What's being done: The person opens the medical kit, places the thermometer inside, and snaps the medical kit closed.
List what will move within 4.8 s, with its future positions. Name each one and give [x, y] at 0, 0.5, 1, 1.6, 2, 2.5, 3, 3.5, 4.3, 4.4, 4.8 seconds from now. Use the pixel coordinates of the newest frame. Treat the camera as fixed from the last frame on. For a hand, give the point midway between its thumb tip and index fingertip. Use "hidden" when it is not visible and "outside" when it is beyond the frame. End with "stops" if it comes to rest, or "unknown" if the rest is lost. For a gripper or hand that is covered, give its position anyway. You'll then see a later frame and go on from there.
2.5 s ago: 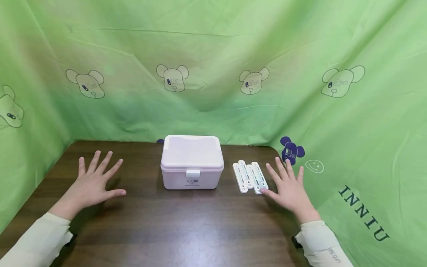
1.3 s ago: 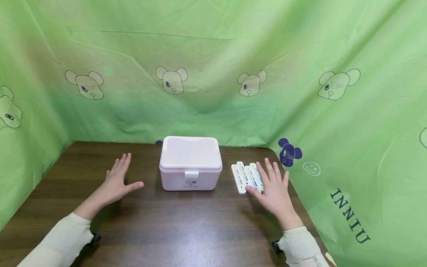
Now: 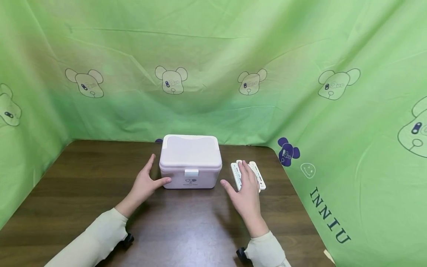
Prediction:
right hand: [241, 171] [225, 173] [209, 174] [200, 173] [199, 172] [200, 170] [200, 171] [201, 174] [205, 181] [206, 181] [228, 172]

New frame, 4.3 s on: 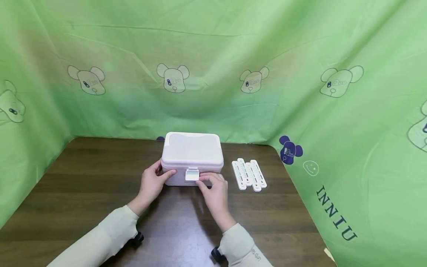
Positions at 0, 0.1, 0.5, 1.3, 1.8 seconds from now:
left hand: [182, 163] [182, 164] [177, 162] [177, 163] [176, 143]
right hand: [208, 180] [210, 180] [231, 171] [233, 168] [238, 147]

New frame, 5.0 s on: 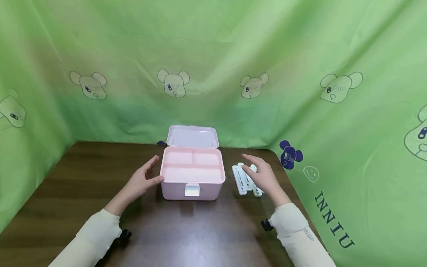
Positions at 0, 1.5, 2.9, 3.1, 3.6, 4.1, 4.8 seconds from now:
thermometer in white case: [255, 171] [255, 171] [269, 173] [263, 167] [245, 160] [226, 169] [220, 176]
left hand: [173, 165] [181, 173] stops
right hand: [255, 160] [274, 190] [284, 183] [281, 176] [268, 164] [250, 167] [241, 175]

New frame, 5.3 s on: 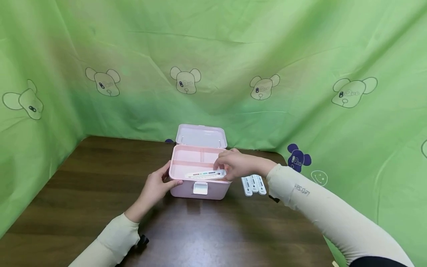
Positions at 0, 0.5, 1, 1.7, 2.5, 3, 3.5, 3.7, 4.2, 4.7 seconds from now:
thermometer in white case: [206, 174] [193, 174] stops
thermometer in white case: [260, 185] [260, 185] [260, 185] [260, 185] [260, 185] [260, 185] [260, 185] [260, 185] [263, 179] [265, 178]
right hand: [231, 175] [219, 175] [218, 175] [224, 162] [266, 155] [276, 166] [275, 176] [275, 181] [271, 189] [278, 190]

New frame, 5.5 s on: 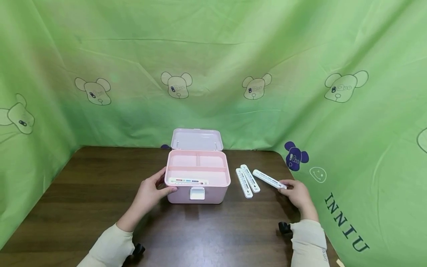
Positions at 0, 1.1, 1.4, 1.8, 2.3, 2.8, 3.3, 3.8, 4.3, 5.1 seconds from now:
thermometer in white case: [270, 179] [255, 155] [241, 157] [226, 164] [218, 168] [213, 170] [205, 171] [197, 172] [191, 173] [188, 174]
right hand: [290, 187] [278, 159] [265, 159] [250, 163] [242, 166] [239, 170] [231, 169] [223, 172] [218, 173] [214, 175]

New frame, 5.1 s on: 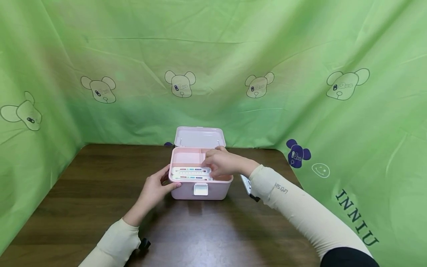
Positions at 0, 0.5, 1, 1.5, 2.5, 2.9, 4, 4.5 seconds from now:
right hand: [217, 172] [218, 171] [218, 167] [232, 155] [259, 163] [270, 166] [267, 183] [267, 185]

